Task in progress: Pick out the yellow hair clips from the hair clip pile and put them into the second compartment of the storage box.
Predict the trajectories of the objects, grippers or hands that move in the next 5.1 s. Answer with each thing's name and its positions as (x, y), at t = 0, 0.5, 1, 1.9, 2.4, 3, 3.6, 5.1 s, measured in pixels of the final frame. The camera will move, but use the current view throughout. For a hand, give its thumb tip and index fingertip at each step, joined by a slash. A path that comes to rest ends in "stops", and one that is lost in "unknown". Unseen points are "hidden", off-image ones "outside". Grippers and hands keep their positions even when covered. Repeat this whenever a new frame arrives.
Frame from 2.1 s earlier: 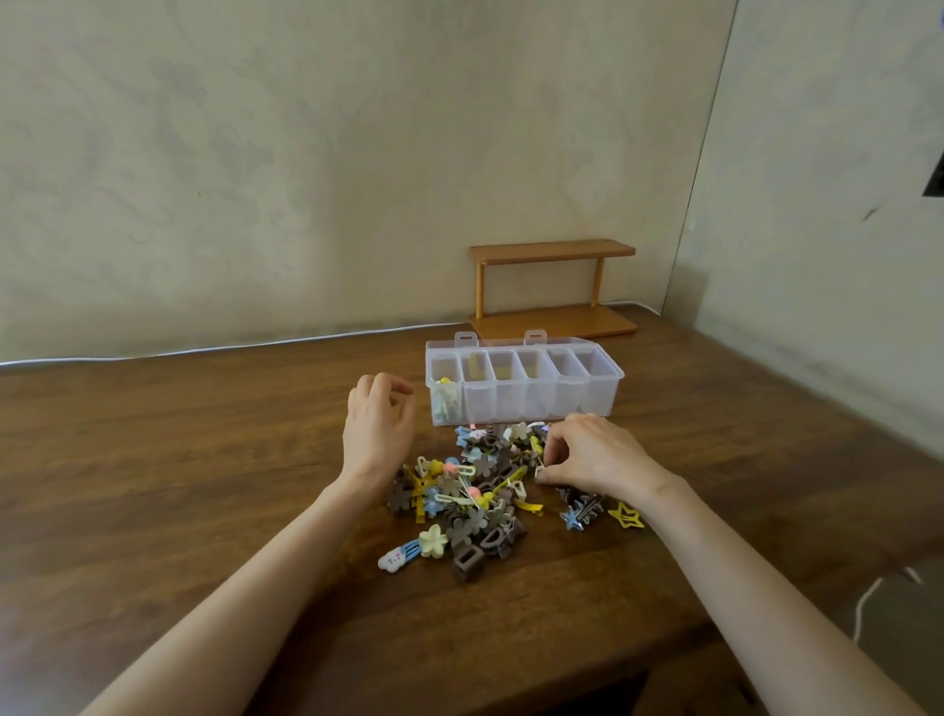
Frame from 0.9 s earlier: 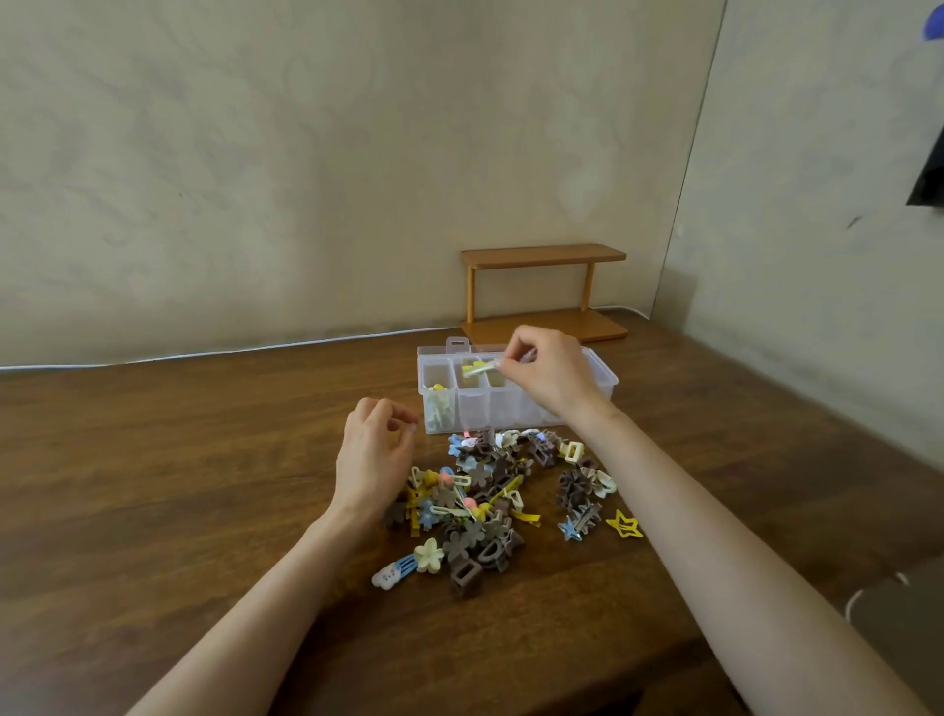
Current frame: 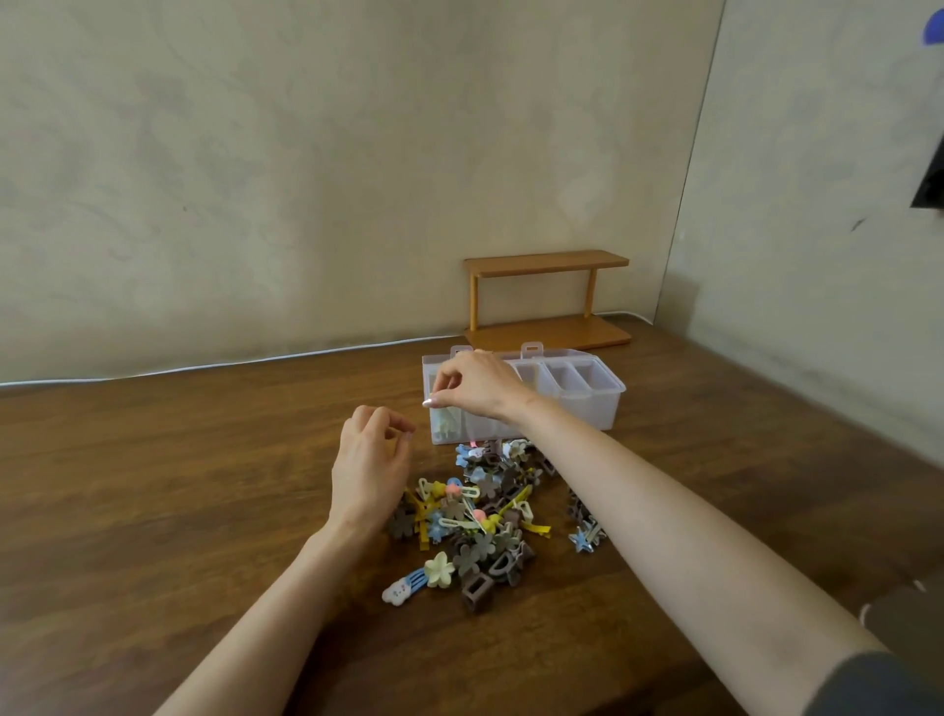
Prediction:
pale green clip with pink and yellow ornaments: (454, 489) (454, 489) (465, 493) (455, 493) (435, 453) (429, 356) (454, 393) (454, 393)
pale green clip with pink and yellow ornaments: (474, 520) (474, 520) (474, 520) (474, 520) (474, 520) (474, 520) (474, 520) (461, 465)
left hand: (406, 432)/(410, 428) (407, 432)/(411, 426) (463, 481)/(461, 480) (472, 500)/(467, 496) (440, 446)/(431, 428) (420, 355)/(422, 351) (417, 375)/(413, 375) (454, 474)/(452, 463)
right hand: (421, 403)/(436, 403) (449, 358)/(445, 358) (492, 454)/(482, 458) (515, 460)/(505, 465) (515, 451)/(506, 456) (521, 437)/(513, 444) (520, 439)/(512, 447) (518, 463)/(499, 471)

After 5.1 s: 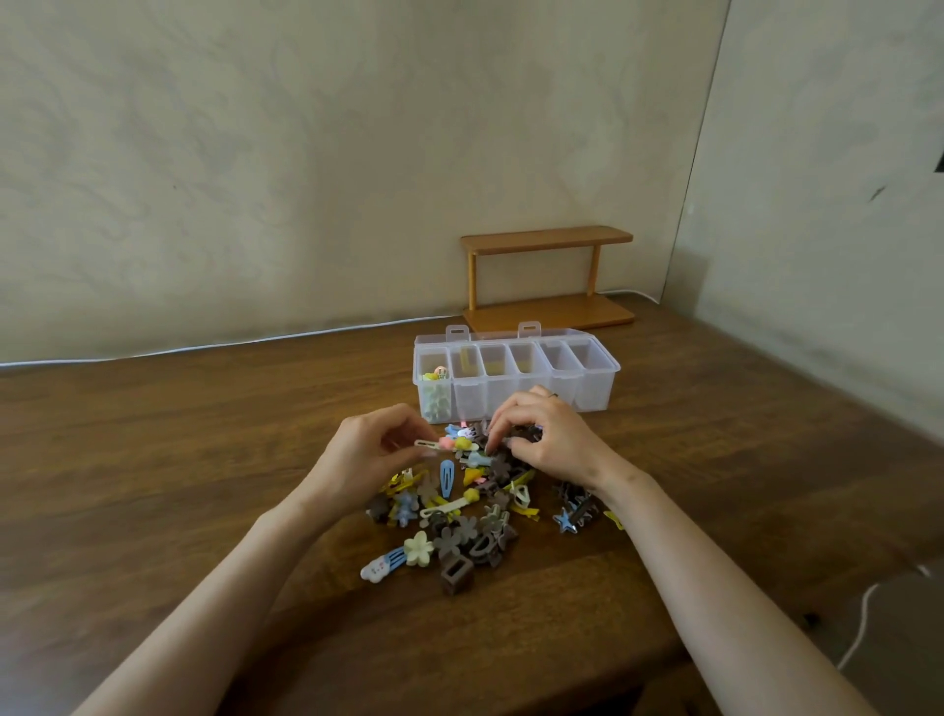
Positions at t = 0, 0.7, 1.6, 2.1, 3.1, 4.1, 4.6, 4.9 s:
pale green clip with pink and yellow ornaments: (444, 444) (422, 347) (426, 366) (428, 376) stops
pale green clip with yellow tip: (450, 505) (450, 505) (450, 505) (451, 504) (456, 438) (434, 365) stops
left hand: (437, 453)/(436, 443) (418, 343)/(410, 349) (445, 361)/(445, 369) (411, 384)/(412, 379) (440, 462)/(444, 435) (430, 356)/(415, 354) (429, 361)/(427, 361) (410, 406)/(406, 394)
right hand: (506, 443)/(486, 450) (500, 434)/(485, 441) (503, 429)/(492, 438) (460, 484)/(459, 474) (471, 438)/(469, 427) (501, 408)/(495, 411) (502, 408)/(498, 412) (490, 421)/(486, 423)

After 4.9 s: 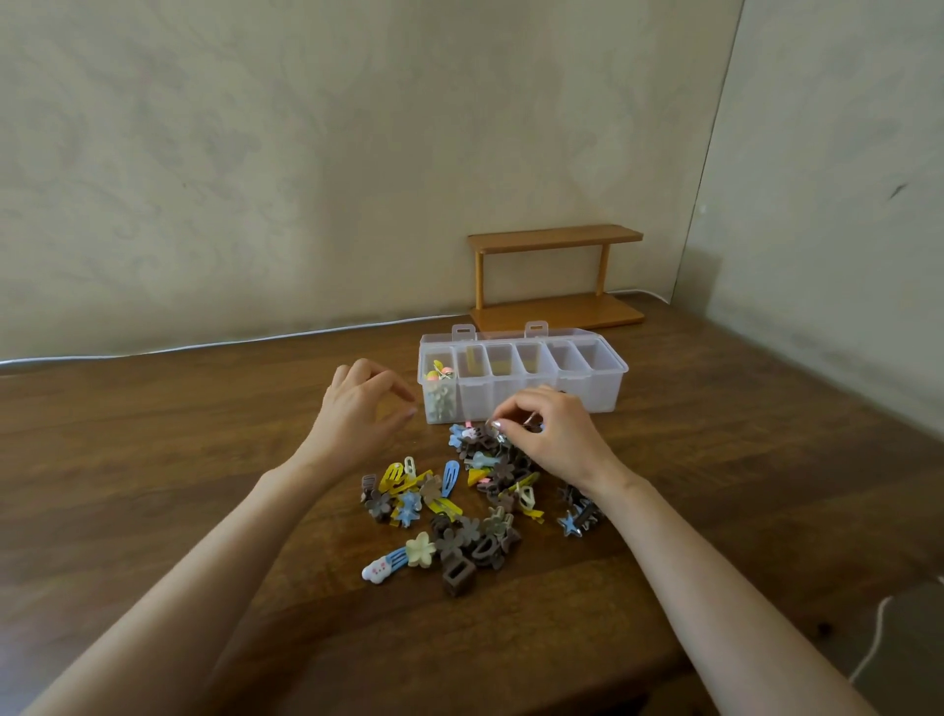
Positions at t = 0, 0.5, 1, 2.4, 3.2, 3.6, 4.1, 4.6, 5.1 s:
yellow star hair clip: hidden hidden hidden hidden hidden hidden (428, 475) (428, 473) (440, 435)
yellow snap hair clip: (391, 477) (391, 477) (393, 470) hidden (405, 461) stops
left hand: (414, 406)/(410, 394) (408, 461)/(404, 450) (423, 480)/(421, 457) (438, 470)/(459, 465) (425, 485)/(409, 458) (434, 479)/(438, 454) (391, 455)/(406, 444) (421, 473)/(438, 446) (419, 442)/(412, 438)
right hand: (494, 422)/(490, 424) (475, 451)/(466, 447) (505, 429)/(490, 427) (542, 410)/(505, 410) (572, 419)/(530, 427) (572, 418)/(533, 418) (544, 422)/(520, 428) (535, 425)/(511, 429) (511, 419)/(497, 416)

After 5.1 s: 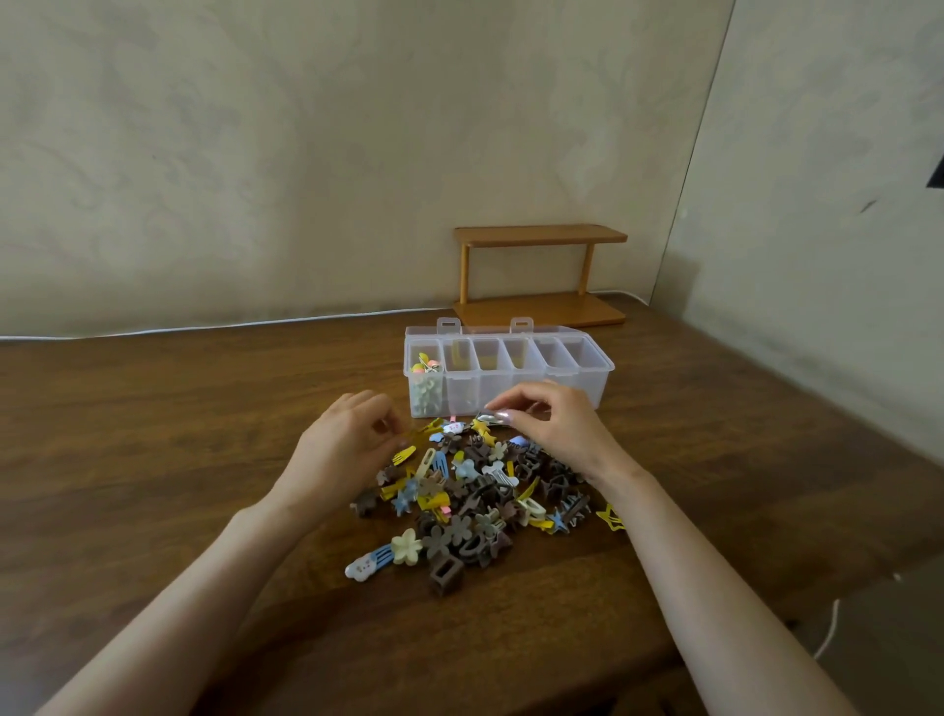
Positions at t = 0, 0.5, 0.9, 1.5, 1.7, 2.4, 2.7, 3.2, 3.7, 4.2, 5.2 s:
yellow star hair clip: (428, 428) (453, 430) (482, 386) (463, 344) (453, 359) (461, 383) (464, 394) stops
yellow snap hair clip: (403, 455) (403, 455) (403, 455) (390, 449) (388, 438) (420, 409) (461, 350) (468, 397) stops
small yellow hair clip: hidden hidden hidden hidden hidden hidden hidden (544, 443) (544, 443) (549, 445) (457, 357)
left hand: (406, 435)/(399, 431) (429, 438)/(429, 433) (390, 416)/(389, 408) (401, 453)/(385, 445) (392, 440)/(382, 437) (409, 425)/(410, 412) (404, 429)/(410, 418) (411, 440)/(415, 431) (410, 457)/(431, 442) (413, 457)/(433, 447) (411, 444)/(431, 436)
right hand: (500, 413)/(486, 410) (471, 437)/(465, 420) (502, 394)/(498, 383) (467, 345)/(469, 336) (459, 350)/(459, 343) (438, 400)/(440, 403) (473, 333)/(474, 340) (519, 363)/(512, 362) (556, 422)/(543, 423) (552, 444)/(551, 443) (461, 322)/(453, 316)

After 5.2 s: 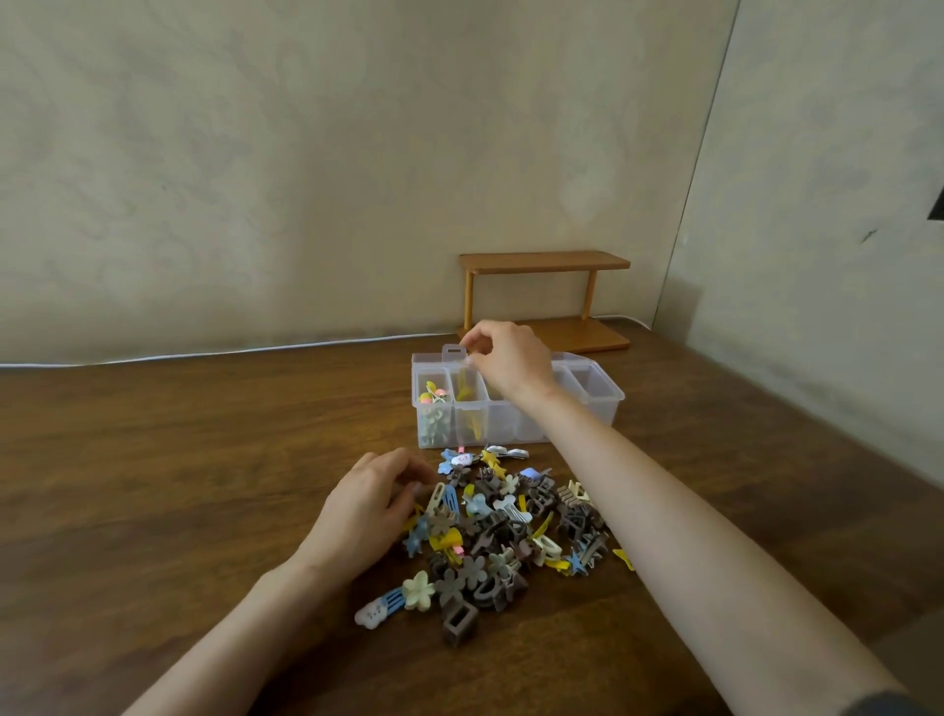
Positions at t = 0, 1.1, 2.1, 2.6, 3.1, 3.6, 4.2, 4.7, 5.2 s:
pale green wavy hair clip: (435, 497) (418, 492) (419, 461) (432, 377) (430, 385) (427, 393) stops
yellow star hair clip: (411, 520) hidden (404, 505) (413, 497) (416, 458) (428, 463) (466, 376) (465, 360) (462, 380)
left hand: (420, 479)/(441, 470) (409, 482)/(431, 455) (397, 505)/(384, 497) (407, 495)/(390, 494) (402, 462)/(394, 459) (410, 462)/(410, 452) (385, 467)/(366, 464) (405, 466)/(400, 464) (407, 469)/(411, 466)
right hand: (468, 351)/(460, 344) (471, 451)/(461, 456) (434, 470)/(437, 456) (449, 365)/(433, 363) (427, 406)/(417, 405) (435, 456)/(433, 456) (480, 362)/(485, 372) (483, 343)/(482, 349) (469, 359)/(472, 366)

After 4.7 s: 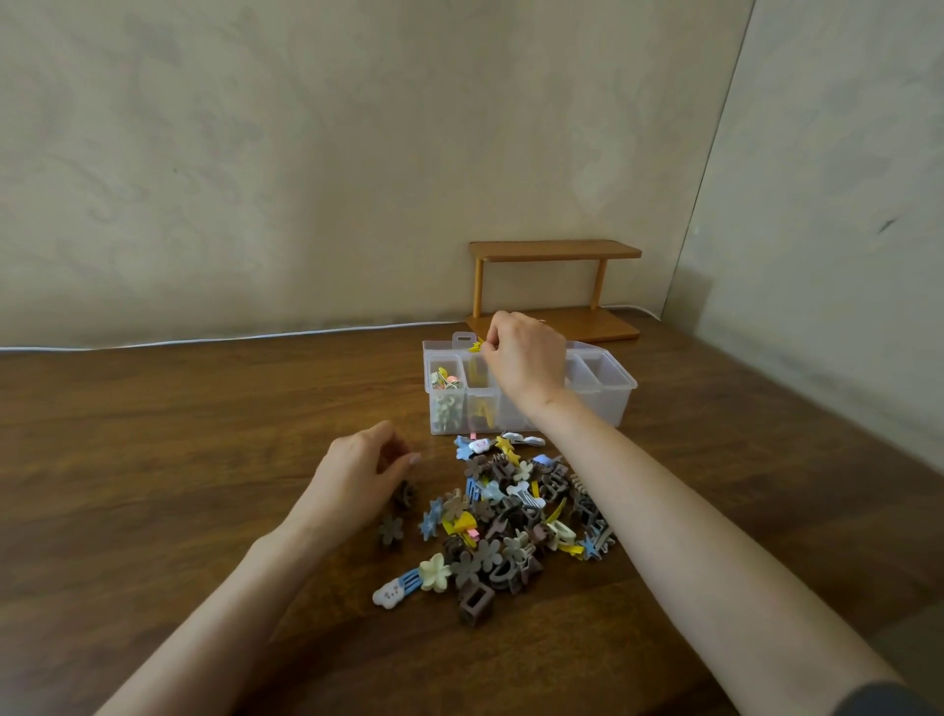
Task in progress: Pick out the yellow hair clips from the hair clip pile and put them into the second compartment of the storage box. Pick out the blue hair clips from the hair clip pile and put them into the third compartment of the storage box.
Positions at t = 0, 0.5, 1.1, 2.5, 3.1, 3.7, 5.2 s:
yellow star hair clip: (478, 347) (474, 366) (486, 408) stops
yellow star hair clip: (642, 543) (642, 543) (642, 543) (642, 543) (621, 489) (473, 364) (493, 401)
left hand: (420, 451)/(415, 449) (422, 454)/(425, 451) (428, 468)/(417, 460) (528, 573)/(536, 508) (526, 550)/(526, 492) (480, 469)/(464, 452) (535, 488)/(525, 483)
right hand: (496, 330)/(495, 336) (482, 346)/(485, 353) (518, 377)/(516, 389) (610, 526)/(598, 493) (611, 493)/(626, 490) (479, 344)/(485, 370) (543, 515)/(546, 503)

